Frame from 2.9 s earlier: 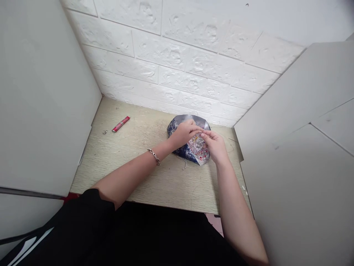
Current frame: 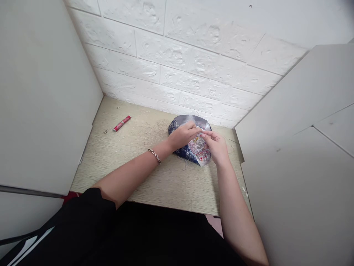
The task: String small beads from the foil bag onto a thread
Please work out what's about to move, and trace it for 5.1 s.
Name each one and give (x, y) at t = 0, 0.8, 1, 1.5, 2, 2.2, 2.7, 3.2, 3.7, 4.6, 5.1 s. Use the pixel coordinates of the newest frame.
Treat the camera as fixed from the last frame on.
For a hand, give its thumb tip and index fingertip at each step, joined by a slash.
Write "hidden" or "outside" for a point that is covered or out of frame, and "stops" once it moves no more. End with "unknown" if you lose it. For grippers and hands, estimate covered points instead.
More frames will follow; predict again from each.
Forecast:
right hand: (201, 135)/(201, 134) (201, 135)/(200, 133) (202, 134)/(200, 134) (206, 131)/(205, 139) (201, 134)/(200, 134) (202, 134)/(202, 135) (202, 136)/(200, 139) (203, 136)/(201, 139) (208, 134)/(210, 132) (208, 131)/(208, 135) (205, 134)/(206, 132)

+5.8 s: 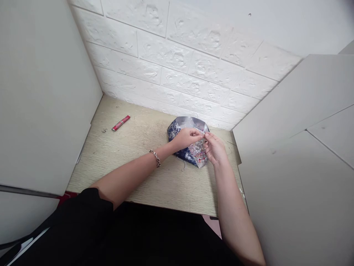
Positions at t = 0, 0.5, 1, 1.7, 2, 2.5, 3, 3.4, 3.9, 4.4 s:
thin thread with small beads: (204, 135) (204, 135) (204, 136) (203, 136) (202, 136) (203, 136) (202, 136) (201, 137) (201, 136) (197, 140)
right hand: (205, 134)/(206, 134) (206, 134)/(206, 133) (204, 136)/(205, 133) (203, 137)/(204, 133) (202, 137)/(203, 133) (203, 137)/(205, 132) (202, 137)/(204, 131) (201, 138)/(202, 136) (201, 137)/(201, 139) (195, 153)/(193, 153)

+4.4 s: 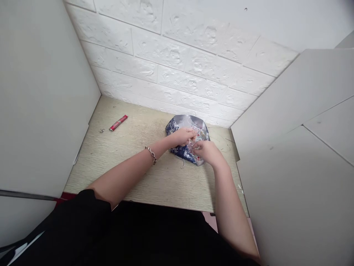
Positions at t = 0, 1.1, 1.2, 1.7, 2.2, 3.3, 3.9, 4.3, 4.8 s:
thin thread with small beads: (195, 138) (193, 142) (193, 142) (198, 139) (202, 134) stops
left hand: (199, 133)/(194, 140) (196, 143)/(189, 151) (196, 143)/(189, 150) (200, 140)/(192, 147) (201, 133)/(197, 141) stops
right hand: (194, 151)/(192, 151) (192, 150)/(188, 152) (192, 150)/(189, 152) (196, 139)/(196, 144) (203, 135)/(203, 135) stops

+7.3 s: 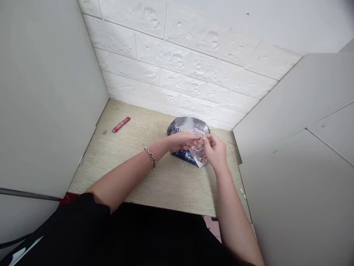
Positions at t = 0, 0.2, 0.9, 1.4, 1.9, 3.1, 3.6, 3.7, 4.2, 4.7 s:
left hand: (202, 137)/(201, 144) (201, 132)/(204, 142) (203, 137)/(204, 142) (204, 139)/(199, 144) (202, 144)/(202, 148) (204, 146)/(199, 149) (203, 147)/(199, 149) (202, 147)/(199, 149) (199, 149)/(195, 150) (199, 151)/(195, 151)
right hand: (203, 139)/(202, 142) (206, 138)/(204, 140) (207, 142)/(209, 130) (207, 138)/(215, 129) (204, 138)/(207, 128) (202, 137)/(205, 126) (201, 137)/(205, 124) (200, 137)/(204, 124) (200, 137)/(202, 126) (199, 138)/(199, 127)

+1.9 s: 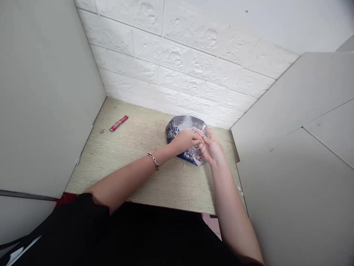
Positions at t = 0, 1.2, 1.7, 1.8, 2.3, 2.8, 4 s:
left hand: (201, 142)/(201, 147) (203, 145)/(197, 148) (202, 146)/(198, 148) (201, 146)/(198, 148) (198, 147)/(194, 149) (198, 149)/(194, 150) (199, 140)/(193, 141)
right hand: (202, 137)/(206, 127) (201, 136)/(204, 125) (199, 135)/(203, 123) (199, 135)/(203, 123) (199, 136)/(201, 125) (198, 137)/(197, 126) (197, 141)/(195, 139)

